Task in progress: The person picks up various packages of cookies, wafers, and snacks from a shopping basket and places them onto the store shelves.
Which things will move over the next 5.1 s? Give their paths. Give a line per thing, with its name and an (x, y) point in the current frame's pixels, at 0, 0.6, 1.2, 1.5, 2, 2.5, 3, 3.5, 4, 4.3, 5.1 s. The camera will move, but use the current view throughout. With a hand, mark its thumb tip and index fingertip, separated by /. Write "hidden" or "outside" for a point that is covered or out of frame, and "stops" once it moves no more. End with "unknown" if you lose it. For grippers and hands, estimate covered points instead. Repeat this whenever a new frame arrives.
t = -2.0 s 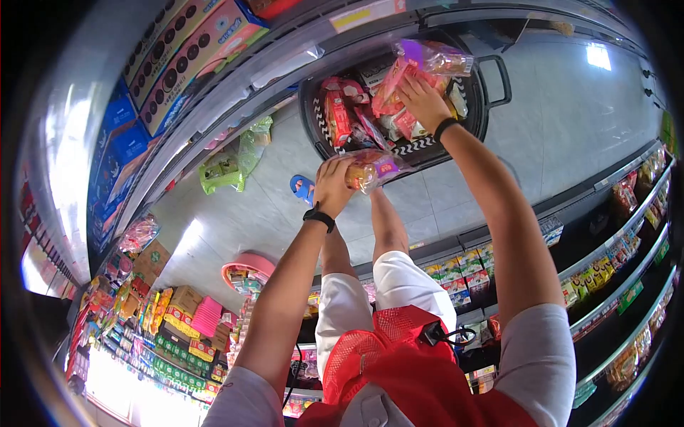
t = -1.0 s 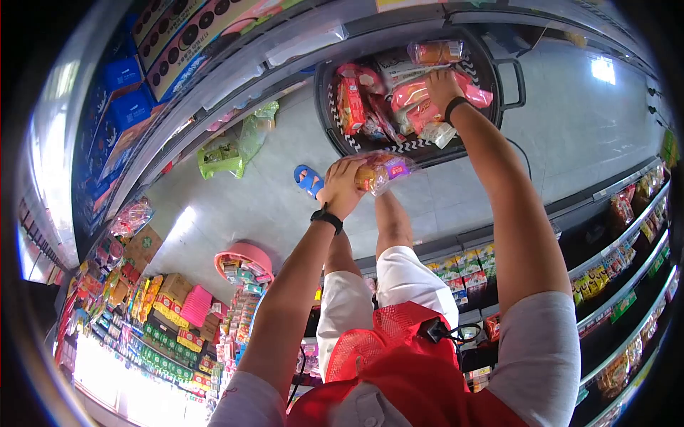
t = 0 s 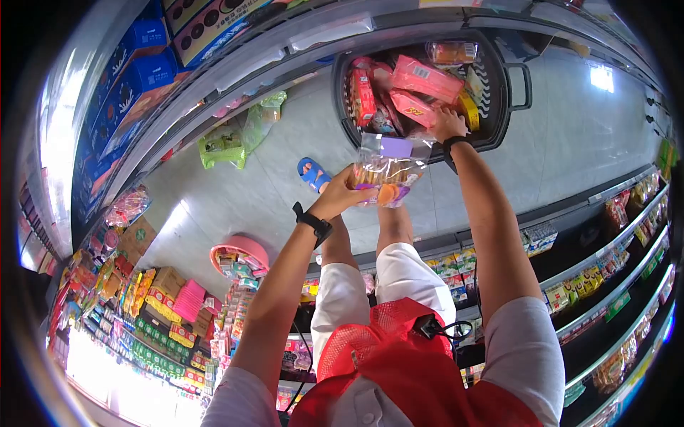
clear cookie bag with purple label: (387, 171) (374, 138) (347, 161) (331, 181) (314, 263) (331, 424) outside outside (579, 406) (608, 398) hidden
pink wafer pack: (414, 108) (426, 147) (376, 194) (376, 208) (361, 258) (379, 349) (568, 376) hidden hidden hidden hidden
pink wafer pack: (426, 79) (426, 79) (417, 76) (405, 82) (394, 251) (428, 361) (593, 391) hidden hidden hidden hidden
left hand: (374, 190)/(371, 173) (346, 143)/(369, 137) (326, 167)/(341, 160) (302, 189)/(320, 174) (273, 267)/(315, 237) outside/(319, 402) outside outside/(291, 418) outside/(560, 409) unknown
right hand: (428, 129)/(440, 106) (402, 179)/(400, 166) (433, 89)/(444, 70) (418, 103)/(431, 77) (405, 269)/(404, 234) (375, 382)/(455, 319) outside/(586, 395) unknown

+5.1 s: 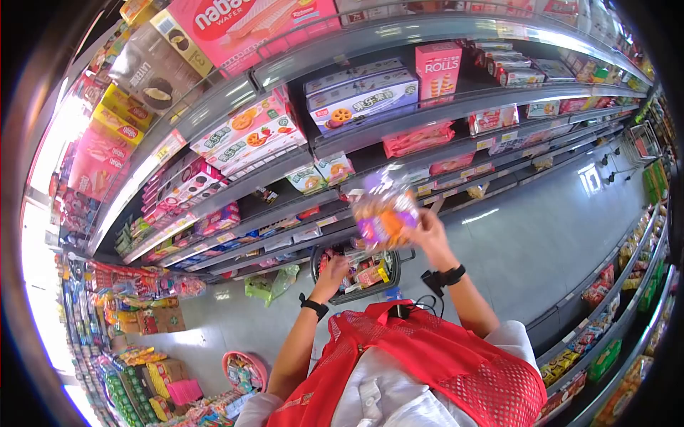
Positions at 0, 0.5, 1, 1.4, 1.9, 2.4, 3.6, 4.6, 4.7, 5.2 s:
clear cookie bag with purple label: (385, 211) (497, 74) (486, 62) hidden hidden hidden hidden hidden hidden hidden
pink flower-shaped cartoon snack bag: hidden hidden hidden (337, 276) (337, 276) (338, 275) (325, 287) (316, 300) stops
pink flower-shaped cartoon snack bag: hidden hidden hidden (333, 258) (333, 258) (333, 258) (333, 258) (328, 260) (327, 262) (322, 299)
left hand: (346, 269)/(345, 263) (321, 350)/(321, 349) (316, 330)/(317, 330) (328, 339)/(329, 340) (334, 300)/(335, 300) (328, 304)/(330, 302) (322, 293)/(319, 286) (313, 305)/(314, 303) stops
right hand: (407, 230)/(412, 216) (512, 91)/(526, 88) (486, 60)/(506, 58) (444, 222)/(445, 216) (361, 278)/(363, 277) (338, 274)/(344, 272) (329, 276)/(325, 273) (331, 264)/(336, 262) (334, 267)/(334, 263) (323, 289)/(325, 285)

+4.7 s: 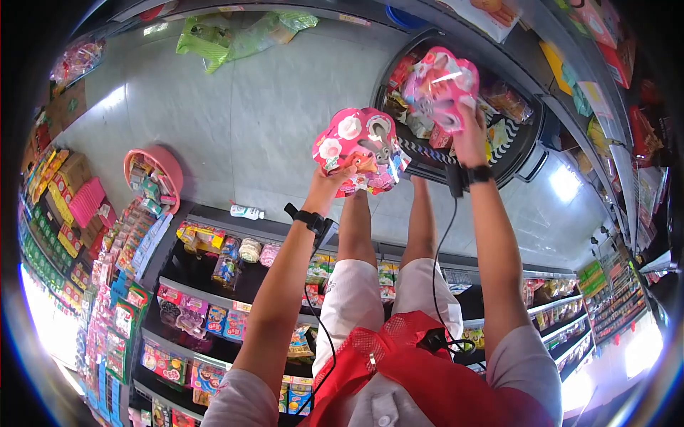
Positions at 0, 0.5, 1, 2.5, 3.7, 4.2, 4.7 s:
pink flower-shaped cartoon snack bag: (359, 152) (362, 146) (376, 154) (386, 162) (490, 245) (510, 276) (556, 369)
pink flower-shaped cartoon snack bag: (442, 90) (377, 160) (387, 167) (393, 170) (500, 265) (517, 299) (554, 384)
small yellow snack box: (488, 147) (488, 147) (488, 147) (495, 150) (630, 103) stops
left hand: (354, 169)/(350, 157) (347, 160)/(352, 156) (385, 171)/(381, 155) (378, 175)/(377, 172) (469, 270)/(471, 265) (481, 311)/(488, 294) (535, 372)/(540, 354)
right hand: (449, 112)/(453, 101) (395, 143)/(401, 130) (396, 148)/(409, 136) (490, 155)/(503, 151) (649, 120)/(648, 109) (647, 178)/(648, 159) (536, 412)/(595, 349)

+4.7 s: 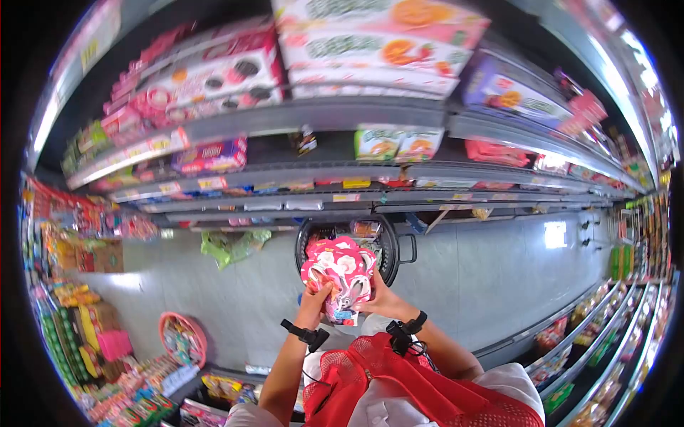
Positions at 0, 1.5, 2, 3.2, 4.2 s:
pink flower-shaped cartoon snack bag: (339, 278) (584, 216) (475, 249) (136, 335) hidden
pink flower-shaped cartoon snack bag: (342, 282) (583, 220) (480, 248) (165, 317) hidden
left hand: (329, 284)/(330, 279) (306, 345)/(301, 346) (363, 315)/(362, 291) (137, 384)/(126, 365) unknown
right hand: (355, 304)/(366, 260) (596, 241)/(598, 232) (511, 290)/(516, 257) (152, 356)/(149, 341) unknown

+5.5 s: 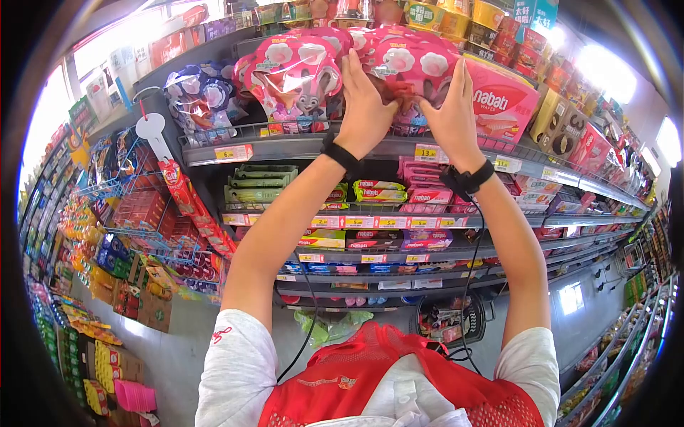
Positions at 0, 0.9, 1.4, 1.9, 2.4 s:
left hand: (398, 100)/(350, 53) (398, 111)/(374, 68) (393, 169)/(387, 134) (320, 359)/(320, 356) (363, 373)/(361, 372)
right hand: (421, 97)/(463, 60) (433, 80)/(441, 53) (467, 182)/(471, 163) (482, 375)/(482, 372) (507, 360)/(507, 363)

